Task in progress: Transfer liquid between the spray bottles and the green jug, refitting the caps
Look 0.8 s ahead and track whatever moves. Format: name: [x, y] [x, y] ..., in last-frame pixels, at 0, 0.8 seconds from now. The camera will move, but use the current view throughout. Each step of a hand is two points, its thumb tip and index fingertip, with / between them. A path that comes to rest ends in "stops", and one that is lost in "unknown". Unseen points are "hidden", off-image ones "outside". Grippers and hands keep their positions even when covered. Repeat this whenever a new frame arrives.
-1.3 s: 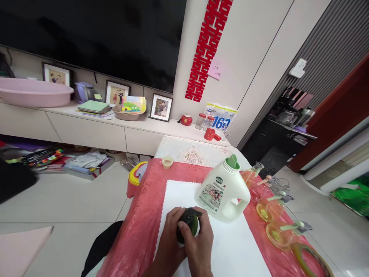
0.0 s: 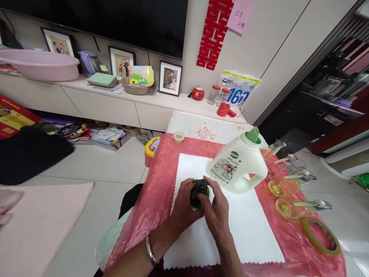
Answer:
dark green pump cap with tube: [200, 189] [287, 187]
right hand: [204, 192]/[204, 179] [274, 191]/[292, 180]

